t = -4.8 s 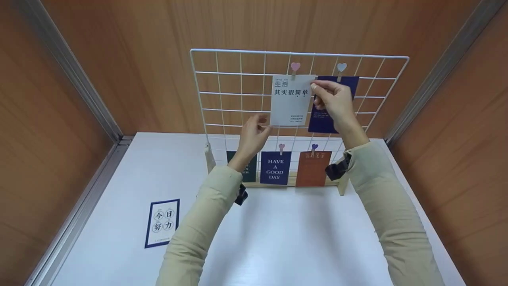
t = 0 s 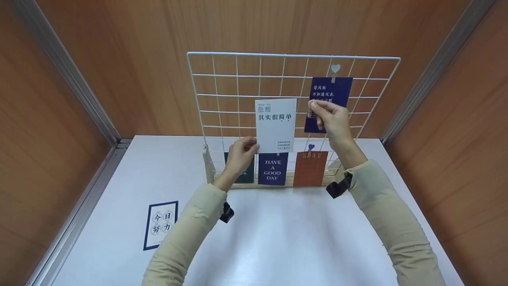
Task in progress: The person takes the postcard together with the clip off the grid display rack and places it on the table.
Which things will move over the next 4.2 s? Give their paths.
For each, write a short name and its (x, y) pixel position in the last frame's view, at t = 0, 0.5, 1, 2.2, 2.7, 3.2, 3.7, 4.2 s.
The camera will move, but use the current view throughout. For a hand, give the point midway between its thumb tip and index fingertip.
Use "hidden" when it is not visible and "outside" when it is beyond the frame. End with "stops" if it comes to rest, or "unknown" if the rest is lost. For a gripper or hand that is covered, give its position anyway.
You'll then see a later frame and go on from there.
white postcard with dark Chinese text: (275, 126) (271, 136) (270, 140) (262, 155) (256, 163) (253, 169) (246, 178) (236, 187)
pink heart wooden clip: (311, 107) (314, 118) (314, 128) (322, 148) (327, 157) (333, 163) (340, 168) (347, 175)
left hand: (255, 144) (252, 154) (251, 158) (245, 172) (238, 179) (235, 185) (229, 194) (219, 204)
right hand: (308, 104) (310, 115) (311, 124) (319, 145) (323, 153) (329, 159) (336, 166) (343, 172)

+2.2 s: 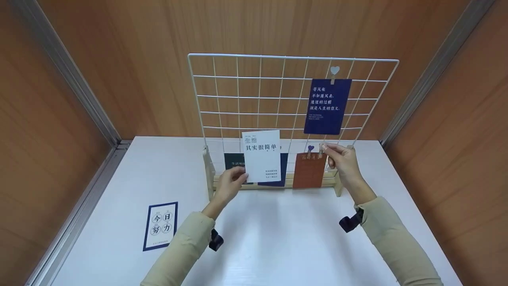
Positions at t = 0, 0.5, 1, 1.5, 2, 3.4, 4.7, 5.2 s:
white postcard with dark Chinese text: (262, 156) (256, 164) (252, 169) (246, 179) (236, 188) (207, 208) (193, 218) (194, 219)
pink heart wooden clip: (321, 149) (326, 158) (332, 164) (339, 169) (346, 176) (363, 197) (369, 219) (368, 226)
left hand: (245, 173) (238, 180) (235, 186) (229, 195) (219, 205) (191, 226) (176, 236) (177, 234)
right hand: (318, 146) (322, 154) (329, 160) (335, 167) (343, 173) (359, 195) (365, 216) (363, 221)

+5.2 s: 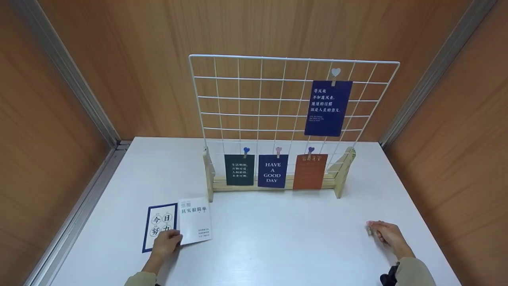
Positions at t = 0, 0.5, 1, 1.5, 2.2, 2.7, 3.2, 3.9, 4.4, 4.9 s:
left hand: (177, 236) (177, 234) (179, 230) (197, 205) (223, 185) (234, 172) (244, 167) (253, 161) (263, 159) (271, 157)
right hand: (363, 223) (363, 225) (369, 223) (371, 204) (368, 183) (364, 169) (360, 162) (356, 154) (350, 149) (345, 145)

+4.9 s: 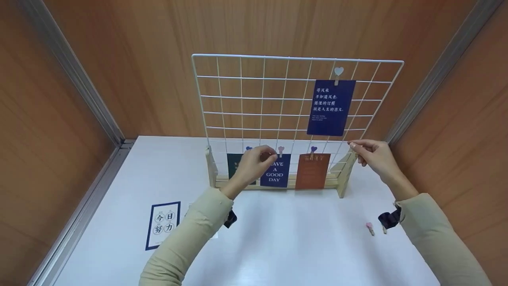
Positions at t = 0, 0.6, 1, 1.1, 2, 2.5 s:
left hand: (273, 156) (283, 156) (288, 154) (289, 152) (296, 142) unknown
right hand: (347, 145) (343, 141) (343, 136) (343, 134) (340, 114) unknown

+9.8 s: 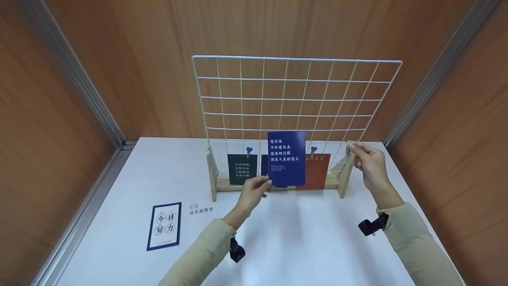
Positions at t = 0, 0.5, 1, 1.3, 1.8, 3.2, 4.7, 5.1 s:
navy postcard with white Chinese text: (287, 159) (279, 163) (272, 170) (267, 174) (260, 182) (242, 204) (234, 220) (234, 222)
white heart wooden clip: (349, 147) (352, 156) (354, 166) (355, 171) (357, 179) (363, 200) (362, 223) (362, 227)
left hand: (268, 182) (262, 186) (255, 193) (251, 197) (245, 205) (228, 226) (219, 239) (219, 241)
right hand: (346, 144) (350, 155) (351, 163) (353, 167) (353, 176) (359, 198) (357, 220) (357, 224)

